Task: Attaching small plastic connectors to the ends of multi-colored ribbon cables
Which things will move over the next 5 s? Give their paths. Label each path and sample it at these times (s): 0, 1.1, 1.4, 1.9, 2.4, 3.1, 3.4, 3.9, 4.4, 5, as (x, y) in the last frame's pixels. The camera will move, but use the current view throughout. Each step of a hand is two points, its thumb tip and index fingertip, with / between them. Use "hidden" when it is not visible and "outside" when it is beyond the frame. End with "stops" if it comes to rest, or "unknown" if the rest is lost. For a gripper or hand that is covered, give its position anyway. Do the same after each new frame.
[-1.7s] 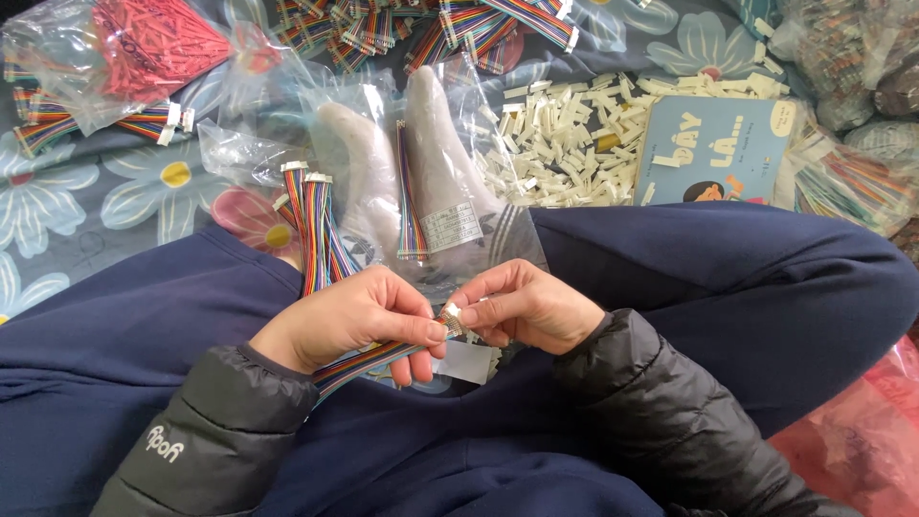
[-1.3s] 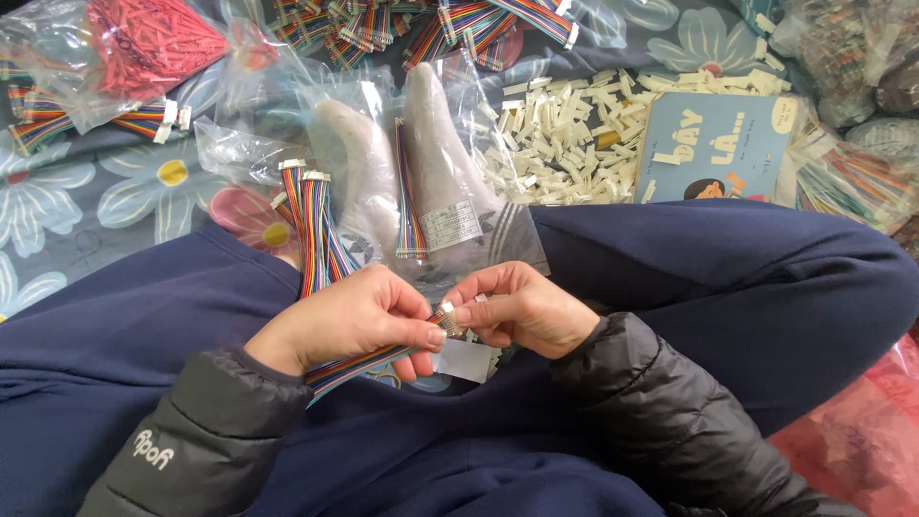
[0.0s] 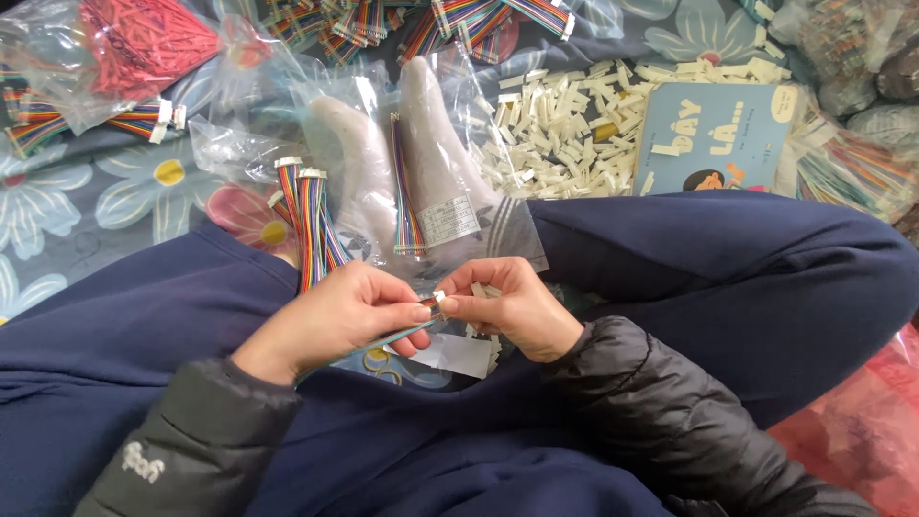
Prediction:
rainbow ribbon cable: (366, 345) (370, 323) (355, 320) (386, 308) (385, 312) (385, 311) (281, 235) (275, 190) stops
rainbow ribbon cable: (402, 187) (402, 187) (402, 187) (402, 187) (402, 187) (402, 187) (402, 187) (389, 189) (417, 203) (395, 240)
small white connector: (439, 297) (444, 283) (441, 280) (448, 274) (446, 276) (444, 275) (272, 157) (281, 124) stops
left hand: (423, 318)/(429, 335) (422, 304)/(421, 326) (421, 292)/(415, 316) (412, 274)/(427, 268) (416, 290)/(425, 289) (420, 290)/(430, 289) (337, 223)/(345, 223) (401, 251)/(388, 216) (440, 278)/(427, 258) (409, 225)/(423, 237)
right hand: (442, 307)/(444, 300) (444, 290)/(446, 285) (445, 288)/(447, 284) (449, 283)/(449, 279) (453, 282)/(452, 275) (448, 284)/(450, 277) (458, 258)/(451, 262) (466, 252)/(451, 255) (445, 282)/(434, 276) (435, 314)/(444, 318)

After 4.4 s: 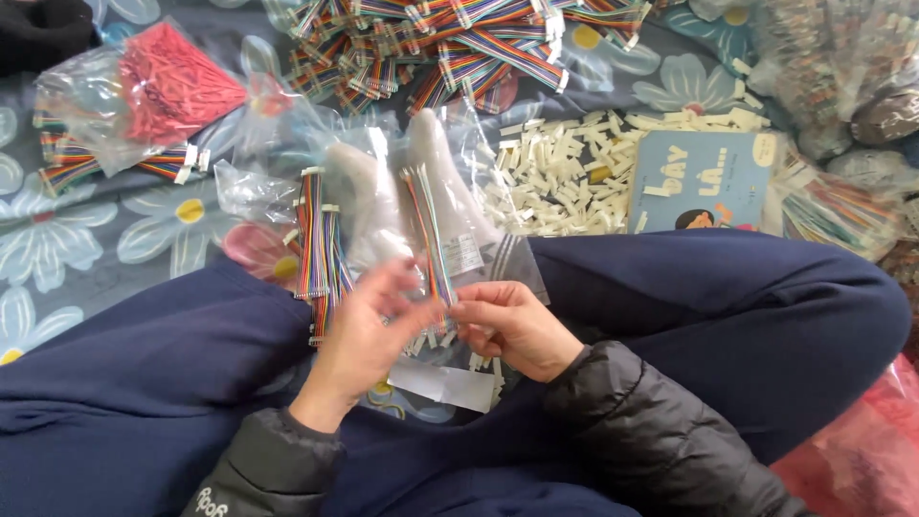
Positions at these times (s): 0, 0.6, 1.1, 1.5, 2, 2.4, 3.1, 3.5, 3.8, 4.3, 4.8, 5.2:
rainbow ribbon cable: (429, 237) (409, 271) (421, 261) (417, 263) (405, 289) (401, 324) (426, 377) (400, 349) (396, 361) (388, 360) (378, 365) (378, 366)
small white connector: hidden hidden hidden hidden hidden hidden hidden hidden (459, 295) (455, 313) stops
handful of white connectors: hidden hidden hidden hidden hidden hidden (506, 315) (493, 299) (477, 317) (480, 337) stops
left hand: (450, 306)/(437, 287) (422, 257)/(434, 268) (442, 291)/(461, 293) (440, 294)/(456, 294) (399, 246)/(410, 255) (411, 252)/(419, 267) (468, 320)/(468, 326) (449, 293)/(455, 311) (449, 311)/(454, 325) (449, 323)/(454, 330) (436, 347)/(436, 360) (436, 347)/(435, 360)
right hand: (454, 310)/(443, 304) (443, 341)/(452, 344) (450, 336)/(462, 342) (448, 336)/(462, 343) (443, 357)/(455, 359) (453, 321)/(454, 340) (472, 283)/(461, 297) (483, 267)/(460, 258) (467, 300)/(446, 279) (457, 316)/(443, 307) (463, 329)/(452, 322) (464, 326)/(452, 322)

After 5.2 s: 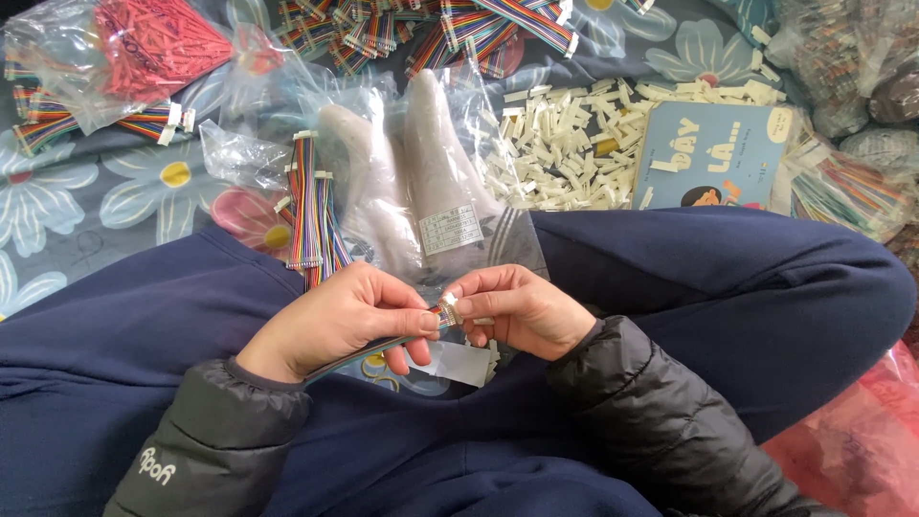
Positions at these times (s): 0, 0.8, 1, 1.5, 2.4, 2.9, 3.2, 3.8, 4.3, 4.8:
rainbow ribbon cable: (373, 348) (370, 345) (368, 346) (369, 344) (369, 338) (387, 331) (388, 331) (376, 329) (364, 324) (362, 322)
handful of white connectors: (482, 322) hidden hidden hidden hidden hidden hidden hidden (490, 292) (493, 290)
left hand: (434, 328)/(433, 341) (431, 323)/(432, 335) (432, 324)/(432, 336) (430, 322)/(429, 335) (430, 322)/(436, 339) (425, 298)/(435, 312) (423, 294)/(427, 312) (430, 309)/(431, 326) (429, 318)/(431, 348) (428, 303)/(420, 330)
right hand: (463, 307)/(451, 302) (461, 306)/(450, 297) (461, 305)/(453, 297) (457, 308)/(452, 301) (445, 312)/(450, 306) (457, 300)/(458, 298) (458, 298)/(457, 296) (457, 296)/(456, 293) (449, 305)/(455, 301) (451, 293)/(454, 291)

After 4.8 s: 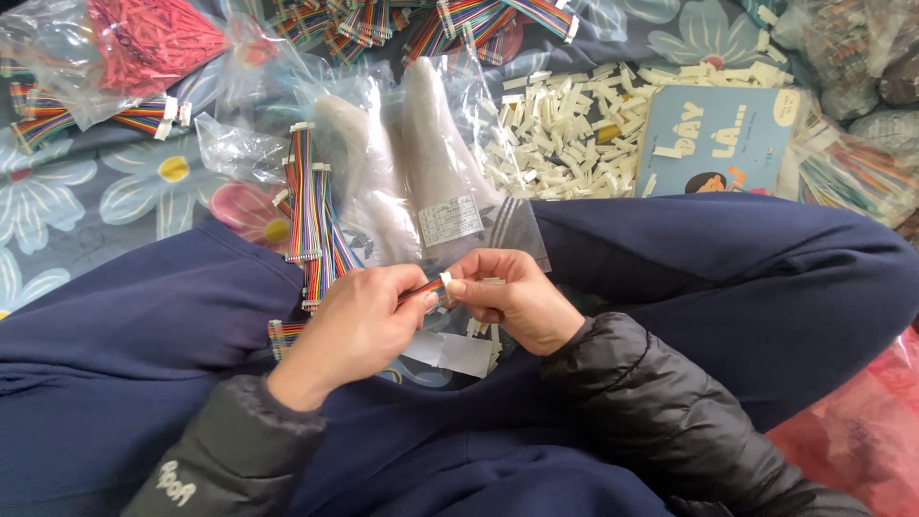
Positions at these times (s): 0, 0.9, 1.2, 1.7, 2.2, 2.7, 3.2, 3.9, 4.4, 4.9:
rainbow ribbon cable: (359, 316) (368, 319) (369, 324) (372, 324) (380, 335) (315, 246) hidden hidden hidden hidden
bunch of rainbow ribbon cables: (323, 236) (323, 236) (323, 236) (323, 236) (323, 236) (323, 236) (310, 231) (233, 228) outside outside
handful of white connectors: (491, 283) hidden hidden hidden hidden (491, 290) (507, 286) (513, 281) (511, 263) (502, 280)
left hand: (425, 296)/(418, 323) (434, 293)/(424, 316) (424, 294)/(419, 315) (433, 288)/(423, 309) (420, 285)/(416, 303) (369, 215)/(354, 222) (325, 211)/(286, 191) (243, 181)/(217, 130) outside (300, 252)/(303, 245)
right hand: (449, 286)/(452, 284) (452, 279)/(451, 279) (456, 279)/(453, 279) (458, 274)/(456, 277) (458, 279)/(456, 282) (463, 251)/(456, 269) (488, 245)/(465, 240) (499, 242)/(476, 232) (500, 227)/(477, 222) (490, 244)/(467, 242)

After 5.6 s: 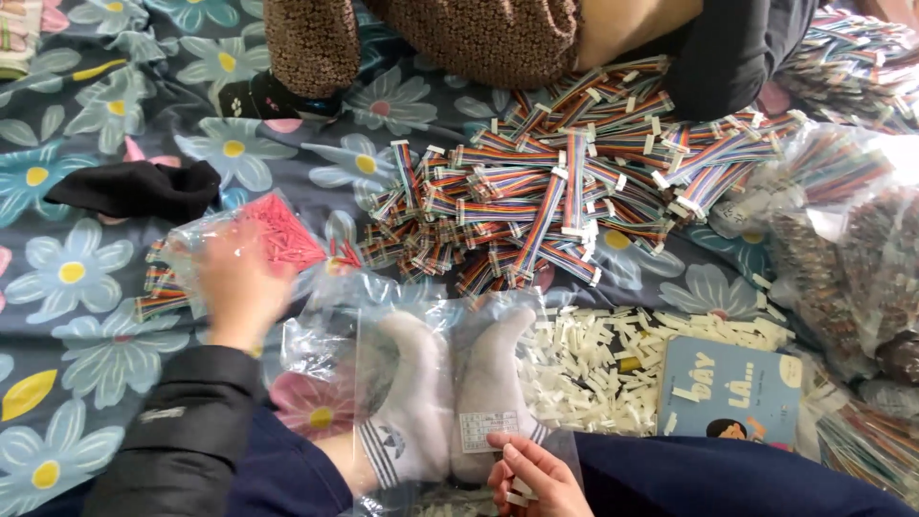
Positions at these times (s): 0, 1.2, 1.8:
clear bag of red ties: (251, 241) (135, 342) (134, 344)
handful of white connectors: (520, 493) (523, 478) (518, 474)
left hand: (290, 266)/(263, 231) (100, 361)/(88, 368) (145, 285)/(127, 266)

